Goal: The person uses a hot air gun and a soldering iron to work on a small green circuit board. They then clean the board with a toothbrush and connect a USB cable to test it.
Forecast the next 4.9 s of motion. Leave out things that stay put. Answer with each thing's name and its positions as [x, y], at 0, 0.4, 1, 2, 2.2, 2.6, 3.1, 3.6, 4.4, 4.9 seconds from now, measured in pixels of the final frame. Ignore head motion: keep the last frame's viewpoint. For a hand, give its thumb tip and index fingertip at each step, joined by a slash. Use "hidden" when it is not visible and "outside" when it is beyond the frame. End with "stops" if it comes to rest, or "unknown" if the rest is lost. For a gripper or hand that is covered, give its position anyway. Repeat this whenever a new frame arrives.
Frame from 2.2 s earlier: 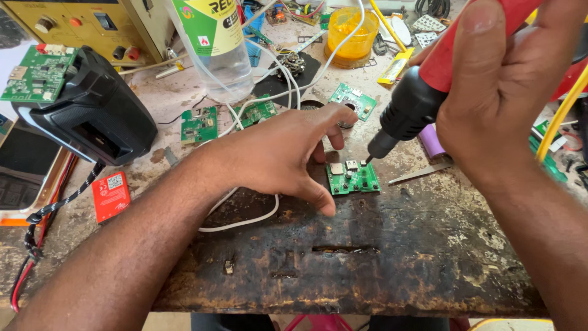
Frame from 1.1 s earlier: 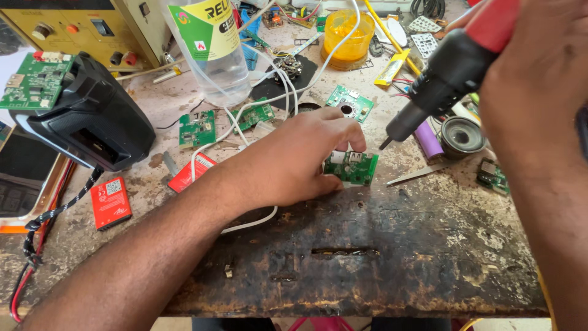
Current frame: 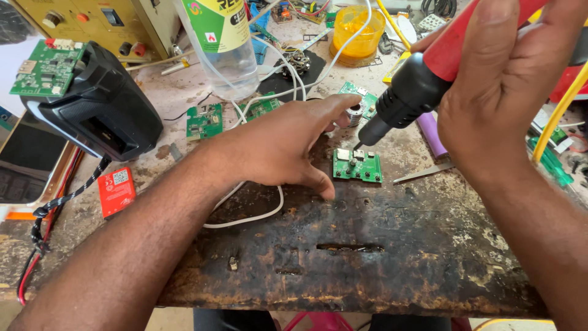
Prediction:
red and black hot air gun: [435, 66] [420, 76] [414, 77] [409, 82] [411, 83] [424, 79] [426, 80] [416, 81] [424, 82] [421, 81]
right hand: [492, 34]/outside [470, 52]/outside [459, 55]/outside [458, 46]/outside [463, 53]/[480, 4] [473, 52]/[480, 9] [475, 48]/[469, 20] [462, 53]/[474, 7] [467, 53]/[473, 15] [467, 50]/[472, 13]

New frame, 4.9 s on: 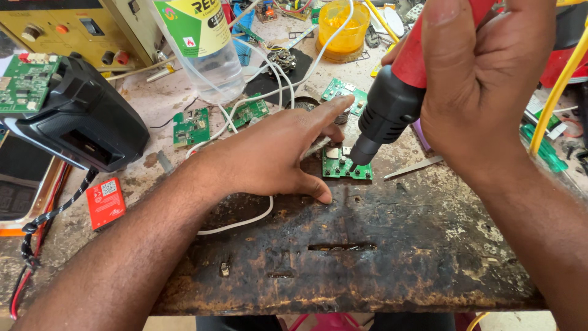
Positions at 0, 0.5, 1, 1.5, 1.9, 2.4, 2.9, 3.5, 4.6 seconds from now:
red and black hot air gun: [408, 74] [417, 72] [419, 71] [423, 60] [415, 63] [420, 59] [425, 55] [461, 46] outside
small green circuit board with USB port and buttons: [347, 165] [347, 165] [347, 165] [347, 165] [347, 165] [347, 165] [348, 163] [346, 161] [351, 142]
left hand: [330, 200]/[347, 89] [330, 196]/[353, 99] [329, 197]/[353, 99] [332, 195]/[357, 98] [330, 196]/[355, 98] [326, 193]/[349, 102] [338, 192]/[360, 103] [327, 193]/[351, 141] [359, 157]/[356, 144]
right hand: [451, 40]/[456, 1] [446, 16]/[455, 11] [443, 12]/outside [455, 5]/outside [454, 18]/outside [450, 14]/outside [464, 15]/outside [478, 32]/outside outside

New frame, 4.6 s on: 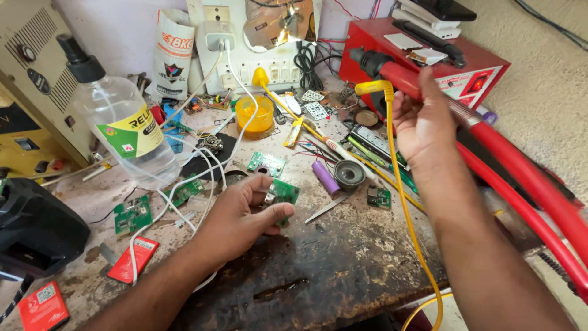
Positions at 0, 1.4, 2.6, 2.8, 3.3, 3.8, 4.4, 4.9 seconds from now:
red and black hot air gun: [415, 83] [408, 100] [408, 100] [408, 100] hidden hidden hidden hidden
small green circuit board with USB port and buttons: [281, 197] [294, 230] [290, 235] stops
yellow soldering iron: [366, 89] [365, 94] [306, 121] [302, 123] [373, 137] [355, 144] stops
left hand: [292, 207]/[288, 197] [308, 268]/[280, 208] [256, 274]/[236, 244] [261, 266]/[239, 239] [282, 271]/[271, 216] [282, 245]/[272, 230] [285, 252]/[272, 211] [279, 270]/[278, 217]
right hand: [431, 65]/[419, 74] [353, 82]/[350, 95] [287, 120]/[294, 127] [286, 122]/[296, 134] [365, 118]/[376, 129] [347, 116]/[361, 120] stops

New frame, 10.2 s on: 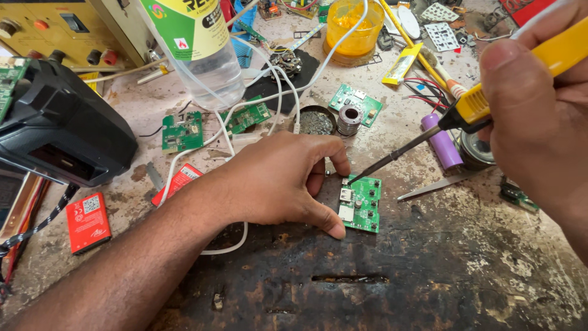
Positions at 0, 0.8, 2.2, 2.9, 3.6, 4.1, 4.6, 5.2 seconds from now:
right hand: [503, 55]/[518, 58] [498, 55]/[513, 65] [496, 57]/[513, 62] [495, 66]/[513, 73] [499, 56]/[518, 60] [494, 58]/[514, 62] [496, 65]/[513, 69] [496, 70]/[515, 71]

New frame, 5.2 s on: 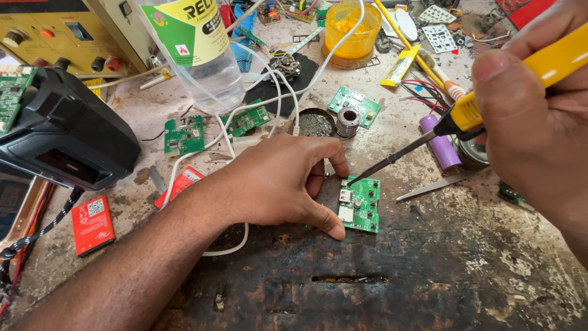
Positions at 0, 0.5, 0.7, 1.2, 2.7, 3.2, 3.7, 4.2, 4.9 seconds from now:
yellow soldering iron: [476, 109] [476, 110] [479, 108] [526, 61] [411, 69] [487, 35] [481, 114] [473, 114] [474, 113]
left hand: [337, 238]/[339, 178] [337, 238]/[337, 177] [337, 237]/[339, 177] [343, 241]/[341, 165] [304, 271]/[334, 182] [321, 252]/[330, 178] [335, 245]/[341, 178] [336, 243]/[339, 175] [334, 241]/[336, 177]
right hand: [493, 71]/[513, 71] [491, 64]/[511, 71] [492, 61]/[511, 68] [542, 6]/[534, 23] [384, 61]/[392, 70] outside/[486, 16] [498, 78]/[514, 91] [488, 77]/[505, 89] [489, 78]/[505, 83]

